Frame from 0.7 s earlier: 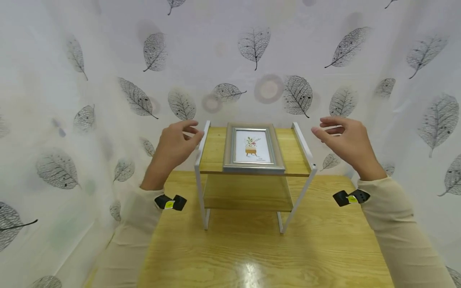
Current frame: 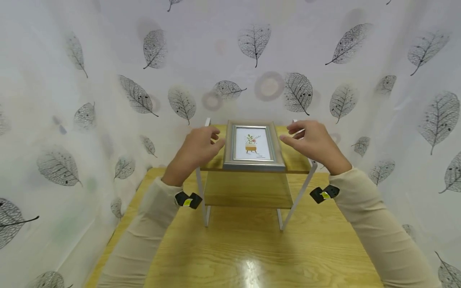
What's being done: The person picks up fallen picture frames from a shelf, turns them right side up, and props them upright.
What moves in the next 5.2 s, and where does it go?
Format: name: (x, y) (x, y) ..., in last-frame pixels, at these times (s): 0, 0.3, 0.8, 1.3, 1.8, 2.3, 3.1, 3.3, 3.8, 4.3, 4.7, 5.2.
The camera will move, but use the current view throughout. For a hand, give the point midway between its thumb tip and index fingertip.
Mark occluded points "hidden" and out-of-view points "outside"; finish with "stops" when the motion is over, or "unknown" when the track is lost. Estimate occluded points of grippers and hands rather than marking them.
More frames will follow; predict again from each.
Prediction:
silver picture frame with flower print: (253, 144) (253, 144) (252, 145) (252, 145) (253, 140) (255, 133) (256, 124) (256, 123) (257, 119) stops
left hand: (222, 137) (228, 143) (229, 152) (225, 151) (224, 148) (226, 147) (227, 142) (228, 141) (232, 140) (233, 140) (233, 134) (232, 130)
right hand: (283, 134) (278, 139) (277, 150) (280, 148) (281, 145) (277, 138) (282, 130) (283, 128) (285, 127) stops

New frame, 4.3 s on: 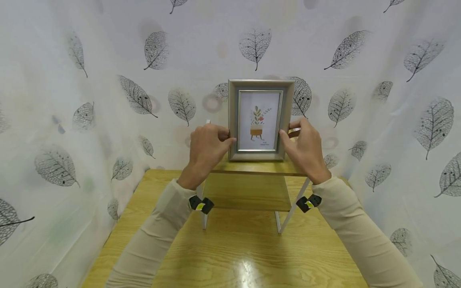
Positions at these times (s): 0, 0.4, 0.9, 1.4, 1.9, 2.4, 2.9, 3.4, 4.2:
left hand: (233, 141) (233, 136) (233, 131) (233, 132) (233, 132) (233, 133) (235, 134) (237, 136) (242, 139)
right hand: (286, 130) (287, 131) (287, 132) (297, 102) (242, 80) (230, 87) (228, 88) (232, 88) (238, 92)

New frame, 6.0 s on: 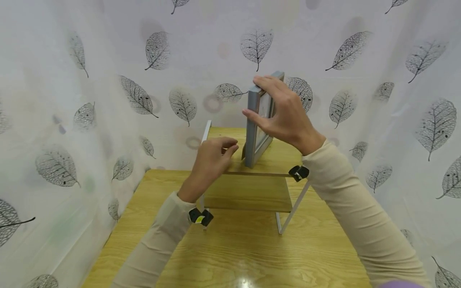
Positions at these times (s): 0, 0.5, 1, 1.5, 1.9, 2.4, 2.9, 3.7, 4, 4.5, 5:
silver picture frame with flower print: (262, 120) (264, 120) (264, 121) (263, 121) (260, 121) (256, 123) (255, 122) (256, 123) (255, 123) stops
left hand: (237, 145) (247, 151) (250, 153) (242, 152) (238, 152) (235, 150) (230, 148) (256, 145) (256, 144) (253, 144) (248, 143)
right hand: (249, 95) (253, 97) (255, 98) (251, 100) (244, 100) (236, 100) (234, 100) (233, 100) (236, 99) (242, 94) (245, 87)

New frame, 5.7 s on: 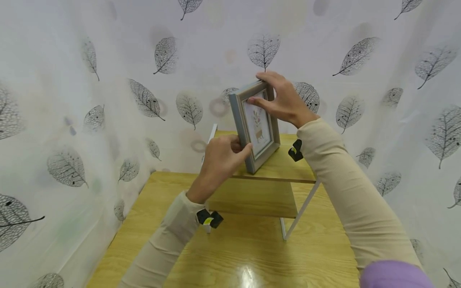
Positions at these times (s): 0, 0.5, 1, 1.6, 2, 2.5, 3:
silver picture frame with flower print: (256, 126) (259, 126) (263, 126) (265, 127) stops
left hand: (249, 145) (248, 144) (246, 144) (245, 139) (242, 137) stops
right hand: (253, 88) (258, 89) (267, 90) (273, 91) (275, 92) (279, 94) (281, 95)

